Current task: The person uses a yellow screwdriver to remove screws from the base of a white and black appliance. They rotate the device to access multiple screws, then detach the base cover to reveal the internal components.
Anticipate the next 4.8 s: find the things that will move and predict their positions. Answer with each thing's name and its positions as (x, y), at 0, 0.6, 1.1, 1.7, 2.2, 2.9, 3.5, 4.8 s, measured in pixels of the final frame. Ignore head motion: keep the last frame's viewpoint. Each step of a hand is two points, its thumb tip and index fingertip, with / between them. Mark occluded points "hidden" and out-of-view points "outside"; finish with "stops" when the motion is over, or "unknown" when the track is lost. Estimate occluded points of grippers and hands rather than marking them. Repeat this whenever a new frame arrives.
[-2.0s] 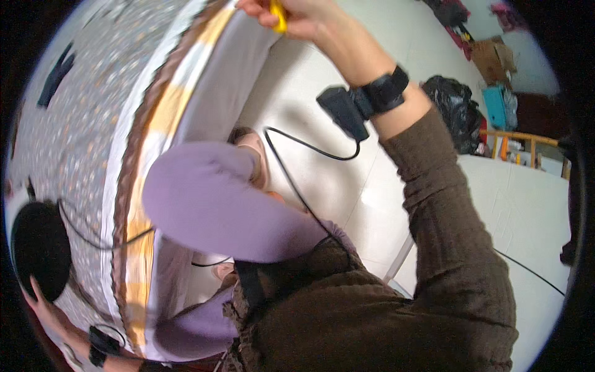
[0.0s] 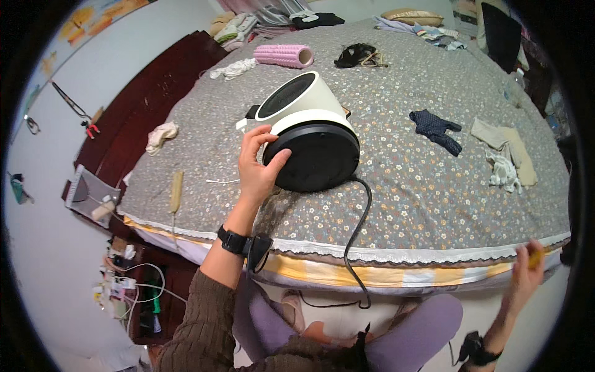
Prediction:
white and black fan heater: (305, 135) (300, 133) (287, 152) (283, 160) (280, 157) (276, 154) (281, 150) (302, 160)
yellow screwdriver: (535, 258) (415, 153) (357, 155) (340, 192) (329, 163) (317, 114) (323, 103) (406, 155)
left hand: (287, 152)/(274, 137) (295, 174)/(280, 143) (281, 202)/(269, 165) (285, 235)/(265, 183) (257, 203)/(245, 169) (238, 169)/(237, 138) (249, 168)/(238, 136) (296, 161)/(282, 126)
right hand: (522, 254)/(529, 243) (406, 159)/(412, 151) (334, 192)/(341, 143) (321, 226)/(319, 172) (300, 206)/(310, 155) (290, 129)/(303, 127) (302, 115)/(310, 118) (402, 170)/(401, 162)

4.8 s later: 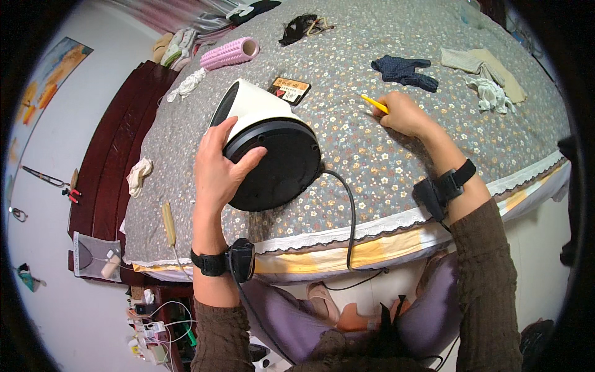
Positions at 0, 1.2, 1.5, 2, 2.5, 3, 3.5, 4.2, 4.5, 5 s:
white and black fan heater: (265, 147) (231, 143) (259, 142) (268, 141) (262, 140) (253, 138) stops
yellow screwdriver: (377, 105) (287, 108) (338, 109) (387, 86) (363, 111) (293, 105) (293, 101) (294, 97) (319, 73) (304, 138)
left hand: (259, 150)/(234, 120) (205, 136)/(192, 120) (248, 140)/(222, 116) (261, 141)/(231, 113) (269, 140)/(238, 113) (273, 138)/(241, 111) (277, 139)/(245, 110) (273, 136)/(244, 111) stops
right hand: (378, 122)/(374, 115) (270, 124)/(280, 127) (341, 118)/(344, 119) (375, 100)/(373, 100) (364, 125)/(362, 122) (270, 125)/(270, 122) (276, 123)/(279, 121) (277, 123)/(285, 111) (321, 96)/(306, 75) (315, 145)/(314, 134)

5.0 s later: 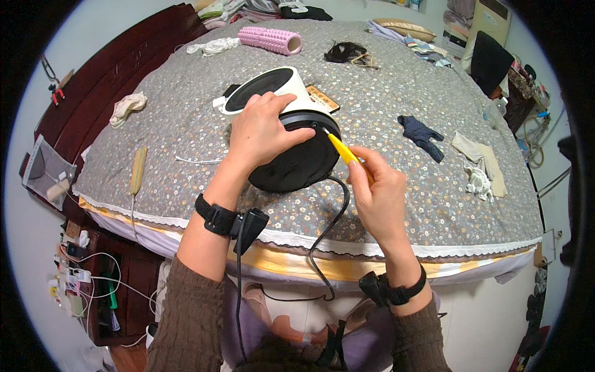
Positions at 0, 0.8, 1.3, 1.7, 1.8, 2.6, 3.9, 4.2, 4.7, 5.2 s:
yellow screwdriver: (344, 152) (333, 147) (332, 144) (330, 144) (330, 144) (328, 143) (330, 159) (329, 154) (339, 144) (323, 139)
left hand: (307, 134)/(290, 101) (308, 134)/(290, 100) (309, 134)/(290, 100) (308, 133)/(291, 100) (308, 133)/(291, 100) (305, 134)/(290, 99) (299, 135)/(284, 98) (303, 136)/(291, 91) (322, 140)/(329, 132) (297, 134)/(283, 95)
right hand: (352, 161)/(352, 152) (338, 158)/(341, 145) stops

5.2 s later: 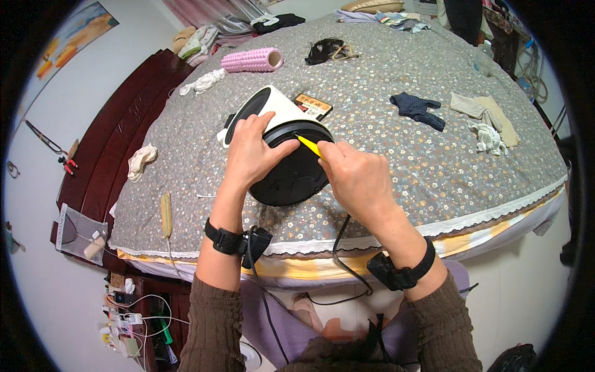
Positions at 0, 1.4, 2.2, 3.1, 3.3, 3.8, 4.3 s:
yellow screwdriver: (313, 148) (330, 154) (327, 159) (334, 163) (337, 164) (321, 151) (327, 156)
left hand: (294, 148)/(271, 116) (300, 151)/(281, 122) (301, 151)/(281, 123) (309, 149)/(303, 121) (316, 152)/(320, 143) (298, 148)/(276, 111) (300, 151)/(282, 121)
right hand: (328, 158)/(329, 155) (328, 157)/(335, 154) (326, 167)/(334, 157) (339, 137)/(325, 148) (334, 136)/(326, 143) (326, 170)/(336, 163) (340, 152)/(330, 142)

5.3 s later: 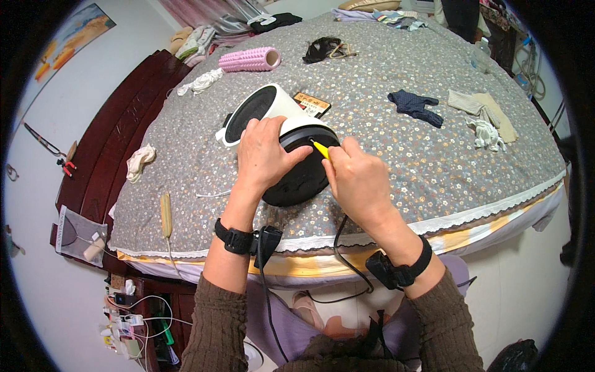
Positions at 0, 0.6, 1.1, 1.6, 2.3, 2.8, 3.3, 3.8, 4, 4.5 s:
yellow screwdriver: (323, 151) (337, 168) (337, 167) (322, 149) (332, 157) (338, 155) (322, 151) (333, 159) (334, 157) (324, 151)
left hand: (304, 152)/(283, 122) (301, 154)/(281, 122) (312, 150)/(317, 141) (301, 140)/(283, 108) (302, 149)/(285, 117) stops
right hand: (329, 162)/(334, 159) (332, 149)/(324, 148) (328, 140)/(320, 146) (328, 165)/(332, 150) (344, 148)/(331, 144) (339, 162)/(349, 146) (330, 165)/(335, 157) (342, 150)/(329, 149) (336, 150)/(337, 146) (330, 155)/(332, 154)

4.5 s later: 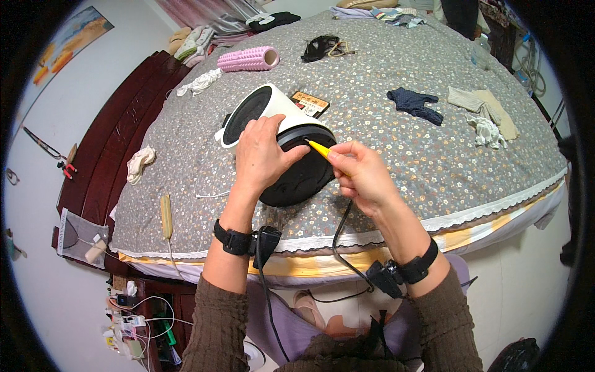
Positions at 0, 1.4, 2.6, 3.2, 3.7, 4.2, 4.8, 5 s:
yellow screwdriver: (322, 151) (323, 151) (331, 153) (338, 148) (321, 144) (318, 149) (330, 169) (335, 172)
left hand: (301, 150)/(282, 120) (296, 150)/(280, 114) (305, 141)/(281, 116) (313, 148)/(317, 122) (306, 144)/(305, 121) (300, 151)/(284, 112) stops
right hand: (328, 154)/(330, 154) (322, 161)/(329, 149) (330, 156)/(331, 144) (357, 133)/(333, 137) (331, 160)/(338, 153) (327, 152)/(324, 140) (316, 150)/(310, 158) (316, 170)/(314, 169)

